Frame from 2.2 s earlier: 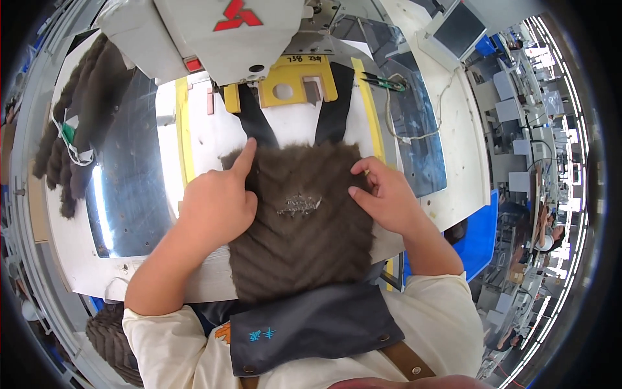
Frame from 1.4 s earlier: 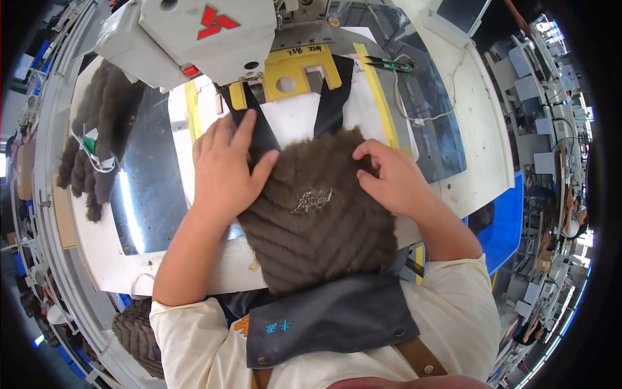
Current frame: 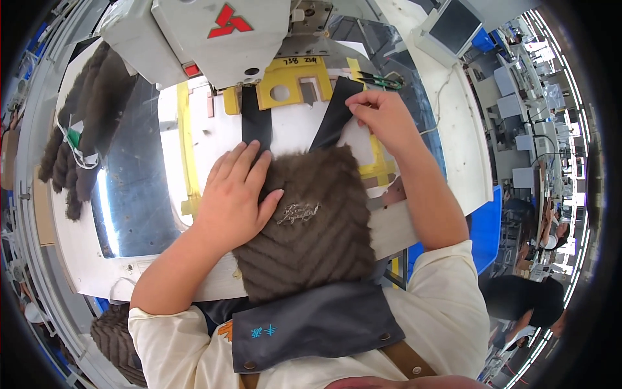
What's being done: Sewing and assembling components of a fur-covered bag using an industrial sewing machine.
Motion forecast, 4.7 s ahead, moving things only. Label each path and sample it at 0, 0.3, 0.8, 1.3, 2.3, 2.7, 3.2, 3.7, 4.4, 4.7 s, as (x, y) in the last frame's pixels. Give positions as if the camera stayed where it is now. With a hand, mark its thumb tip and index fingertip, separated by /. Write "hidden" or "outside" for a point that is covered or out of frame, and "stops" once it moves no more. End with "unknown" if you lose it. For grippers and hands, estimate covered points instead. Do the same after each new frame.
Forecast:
brown chevron fur bag panel: (305, 224) (303, 222) (293, 197) (295, 195) (296, 177) (292, 172) (291, 162) (291, 166) (296, 160) (295, 161)
black fabric strap: (335, 113) (336, 109) (327, 96) (331, 88) (339, 73) (337, 76) (338, 57) hidden hidden hidden
left hand: (274, 193)/(264, 155) (252, 191)/(222, 165) (231, 153)/(217, 132) (235, 157)/(232, 140) (227, 138)/(223, 120) (227, 140)/(221, 124) (222, 137)/(215, 125) (220, 141)/(216, 121) (219, 134)/(215, 108) (214, 141)/(215, 112)
right hand: (352, 109)/(347, 104) (347, 97)/(349, 91) (340, 67)/(341, 62) (355, 113)/(355, 104) (357, 66)/(361, 43) (345, 63)/(342, 46) (328, 35)/(331, 23) (340, 124)/(345, 114) (342, 109)/(341, 97) (344, 117)/(346, 96)

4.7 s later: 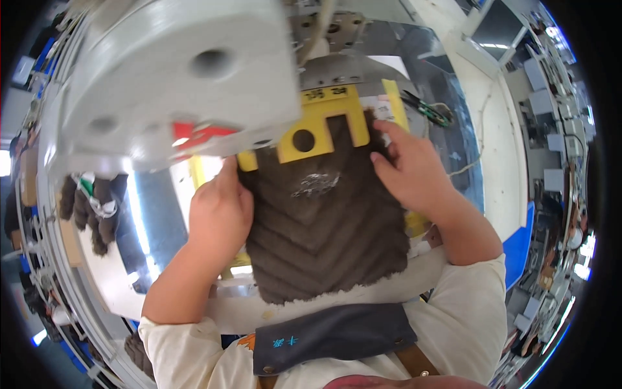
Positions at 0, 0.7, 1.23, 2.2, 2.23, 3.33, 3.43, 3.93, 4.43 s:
brown chevron fur bag panel: (324, 214) (321, 214) (320, 214) (321, 213) (321, 214) (321, 209) (321, 210) (318, 202) (315, 199)
left hand: (235, 190)/(231, 157) (228, 182)/(227, 159) (224, 181)/(226, 164) (224, 185)/(226, 159) (225, 184)/(226, 161) (240, 181)/(234, 153) (239, 181)/(235, 155) (146, 150)/(133, 143) (64, 164)/(61, 165)
right hand: (380, 157)/(382, 129) (378, 160)/(374, 134) (375, 153)/(371, 120) (372, 163)/(368, 120) (372, 162)/(367, 119) (388, 153)/(378, 116) (388, 152)/(377, 114) (380, 145)/(369, 108) (377, 145)/(369, 112)

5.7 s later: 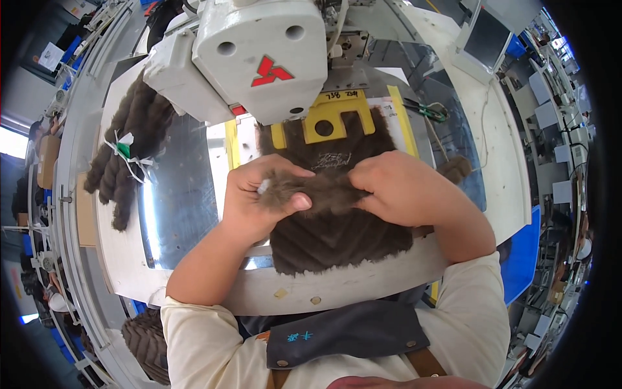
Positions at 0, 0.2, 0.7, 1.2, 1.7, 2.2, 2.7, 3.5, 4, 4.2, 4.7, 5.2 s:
brown fur handle strip: (360, 190) (356, 192) (363, 191) (367, 203) (331, 232) (315, 209) (316, 203) (310, 202) (323, 197) (326, 198) (327, 200) (322, 198)
left hand: (312, 203)/(302, 177) (312, 200)/(300, 183) (325, 217)/(310, 190) (321, 214)/(329, 205) (328, 184)/(318, 177) (271, 173)/(291, 147) (277, 169)/(298, 139) (278, 156)/(293, 137) (278, 155)/(290, 140) (280, 156)/(288, 144) (279, 164)/(287, 148) (280, 165)/(288, 141)
right hand: (359, 206)/(367, 193) (360, 208)/(372, 196) (338, 210)/(344, 193) (338, 220)/(341, 193) (325, 160)/(331, 162) (299, 138)/(302, 122) (296, 130)/(308, 116) (305, 117)/(312, 114) (324, 143)/(315, 133) (319, 149)/(305, 139) (321, 150)/(315, 144) (320, 147)/(315, 144)

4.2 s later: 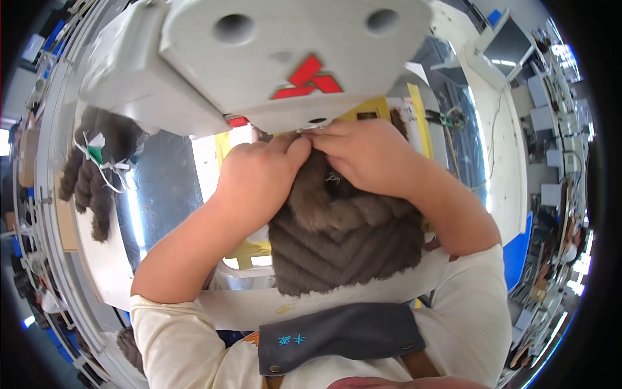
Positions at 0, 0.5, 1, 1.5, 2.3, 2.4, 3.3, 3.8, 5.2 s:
brown fur handle strip: (335, 214) (336, 216) (330, 214) (334, 212) (332, 212) (333, 209) (324, 188) (320, 188) (316, 201)
left hand: (280, 162)/(291, 147) (280, 171)/(289, 152) (280, 174)/(292, 145) (285, 195)/(309, 161) (285, 195)/(306, 159) (284, 203)/(307, 158) (294, 202)/(295, 138) (274, 190)/(279, 125) (266, 199)/(282, 129)
right hand: (329, 157)/(312, 143) (330, 157)/(324, 149) (330, 154)/(323, 148) (329, 146)/(318, 141) (329, 139)/(317, 136) (329, 136)/(315, 130) (324, 111)/(303, 109) (325, 150)/(302, 143) (331, 162)/(310, 158)

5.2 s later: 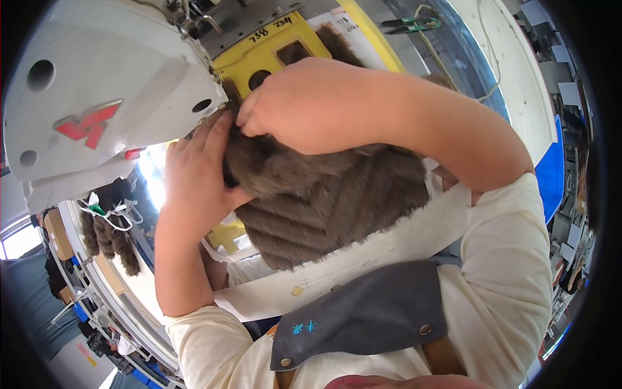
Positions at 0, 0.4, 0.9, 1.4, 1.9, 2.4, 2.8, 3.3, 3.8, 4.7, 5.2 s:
brown fur handle strip: (292, 170) (302, 185) (302, 187) (293, 169) (296, 230) (195, 300) (214, 316) (231, 330) (266, 273) (227, 233) (214, 244)
left hand: (244, 185)/(226, 113) (250, 198)/(236, 123) (250, 201)/(235, 125) (263, 186)/(234, 123) (292, 227)/(296, 209) (234, 329)/(199, 332) (273, 353)/(235, 356) (325, 370)/(280, 374) (380, 326)/(363, 320) (347, 207)/(334, 188) (307, 200)/(297, 192)
right hand: (287, 124)/(268, 128) (295, 138)/(289, 142) (288, 167)/(289, 145) (317, 185)/(314, 174) (398, 228)/(393, 220) (397, 290)/(403, 259) (386, 276)/(390, 245) (377, 291)/(374, 261) (342, 298)/(363, 290) (357, 198)/(365, 177) (334, 228)/(311, 175)

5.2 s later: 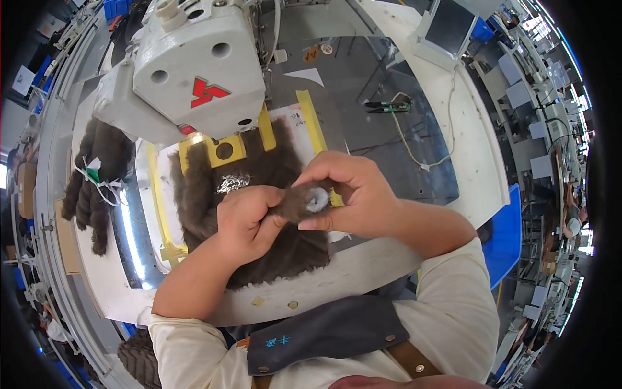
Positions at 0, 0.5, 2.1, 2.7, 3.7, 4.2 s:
brown fur handle strip: (209, 224) (211, 227) (254, 230) (248, 229) (255, 226) (252, 223)
left hand: (285, 212)/(281, 202) (301, 228)/(295, 211) (244, 180)/(254, 159) (240, 170)/(245, 164) (244, 166)/(246, 163) (242, 168)/(248, 158)
right hand: (302, 229)/(295, 187) (313, 227)/(310, 201) (257, 142)/(274, 128) (260, 134)/(269, 124) (263, 135)/(272, 125) (281, 152)/(267, 149)

